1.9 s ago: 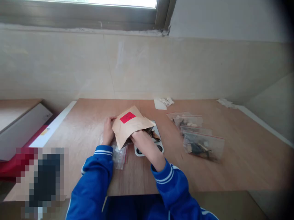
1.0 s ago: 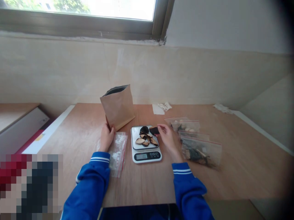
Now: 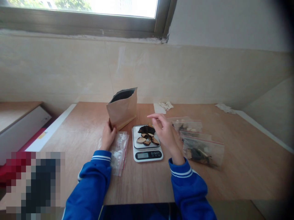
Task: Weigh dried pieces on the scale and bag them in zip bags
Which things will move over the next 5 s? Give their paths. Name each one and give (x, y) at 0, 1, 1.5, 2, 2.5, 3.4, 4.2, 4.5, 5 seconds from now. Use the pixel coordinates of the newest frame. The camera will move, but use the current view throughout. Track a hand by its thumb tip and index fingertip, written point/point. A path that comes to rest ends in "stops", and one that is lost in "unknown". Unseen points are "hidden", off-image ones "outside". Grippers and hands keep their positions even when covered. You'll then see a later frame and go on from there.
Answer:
clear zip bag with red seal: (119, 152) (119, 152) (119, 152) (119, 152) (114, 151) (122, 154) (133, 145) (128, 148) (122, 138)
left hand: (116, 126)/(113, 121) (116, 126)/(113, 121) (108, 127)/(105, 121) (109, 143)/(113, 140) (114, 151)/(115, 153) (123, 166)/(123, 156) (138, 166)/(138, 150) (129, 155)/(130, 142) (109, 142)/(112, 133)
right hand: (155, 119)/(149, 119) (151, 126)/(151, 126) (160, 129)/(157, 126) (169, 140)/(165, 137) (171, 143)/(165, 142) (125, 155)/(127, 157) (143, 140)/(143, 144) (131, 142)/(130, 142) (152, 127)/(147, 125)

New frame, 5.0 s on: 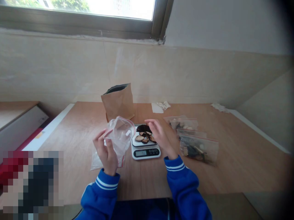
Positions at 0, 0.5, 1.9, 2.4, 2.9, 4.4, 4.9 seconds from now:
clear zip bag with red seal: (120, 136) (121, 137) (122, 139) (122, 139) (121, 140) stops
dark and tan dried peel pieces: (148, 128) (149, 127) (121, 142) (121, 143) (121, 144) hidden hidden
black dried peel piece: (142, 128) (142, 128) (142, 128) (141, 127) (123, 138) stops
pale dried peel pieces: (142, 139) (142, 139) (142, 139) (142, 139) hidden (128, 128) (121, 146)
right hand: (149, 125)/(145, 123) (148, 128)/(148, 123) (141, 125)/(138, 123) (140, 127)/(138, 123) (131, 130)/(126, 124) (124, 129)/(123, 124) (128, 135)/(126, 129)

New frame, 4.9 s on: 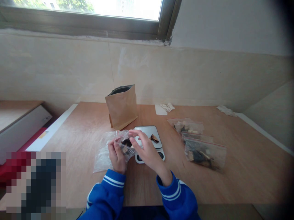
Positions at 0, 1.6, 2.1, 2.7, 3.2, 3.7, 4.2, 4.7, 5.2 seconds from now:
clear zip bag with red seal: (125, 145) (126, 140) (142, 154) (147, 163) (148, 165) (149, 166) stops
brown dried peel piece: (154, 139) (128, 137) hidden hidden hidden hidden hidden hidden hidden
left hand: (115, 144)/(118, 139) (113, 142)/(116, 137) (126, 155)/(125, 142) (128, 152)/(132, 150) (131, 156)/(131, 156) (133, 157)/(132, 156) (132, 157)/(132, 156) (132, 158)/(132, 156) (136, 159)/(134, 157)
right hand: (133, 138)/(131, 132) (140, 146)/(145, 136) (153, 151)/(149, 146) (161, 156)/(159, 153) (169, 158)/(162, 152) (173, 159)/(165, 155) (171, 159)/(165, 157) (172, 159)/(166, 158) (164, 159)/(163, 157)

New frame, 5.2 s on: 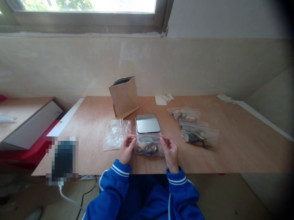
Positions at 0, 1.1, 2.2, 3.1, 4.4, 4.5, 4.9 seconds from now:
clear zip bag with red seal: (148, 145) (148, 147) (147, 147) (147, 147) (143, 148) stops
right hand: (161, 139)/(161, 138) (158, 140)/(157, 140) (155, 143)/(153, 141) (153, 142)/(152, 134) (145, 141)/(146, 144) (146, 140)/(147, 144) (143, 143)/(143, 144)

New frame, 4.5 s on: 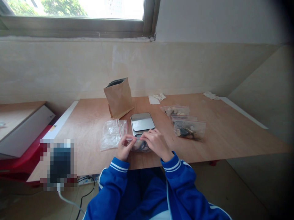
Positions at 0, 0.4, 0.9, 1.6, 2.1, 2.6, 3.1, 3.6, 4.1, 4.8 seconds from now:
brown paper pouch with red label: (119, 98) (119, 98) (119, 98) (119, 98) (119, 98) (119, 98) (119, 98) (119, 98) (119, 98) (129, 108)
clear zip bag with red seal: (140, 144) (139, 145) (139, 144) (139, 143) (139, 143) (144, 143) (148, 140) (190, 138) stops
left hand: (136, 139)/(135, 139) (134, 140)/(134, 140) (135, 140)/(134, 140) (131, 138)/(131, 138) (123, 136)/(125, 140) (127, 137)/(131, 139) (133, 132)/(138, 133) (112, 121)/(96, 114) (116, 115)/(108, 109) (117, 119)/(116, 113)
right hand: (142, 137)/(143, 141) (139, 140)/(139, 141) (145, 137)/(144, 142) (149, 137)/(146, 139) (151, 136)/(148, 139) (162, 132)/(154, 138) (165, 127)/(159, 134) (204, 125)/(202, 130) (190, 132)/(195, 129) (134, 122)/(129, 115)

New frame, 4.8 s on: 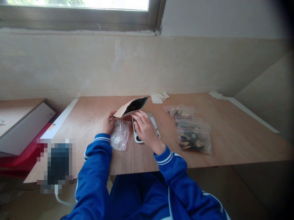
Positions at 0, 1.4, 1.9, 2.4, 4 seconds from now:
brown paper pouch with red label: (130, 108) (129, 118) (130, 118) (129, 116) (121, 100)
right hand: (136, 123)/(130, 116) (115, 115)/(119, 113) unknown

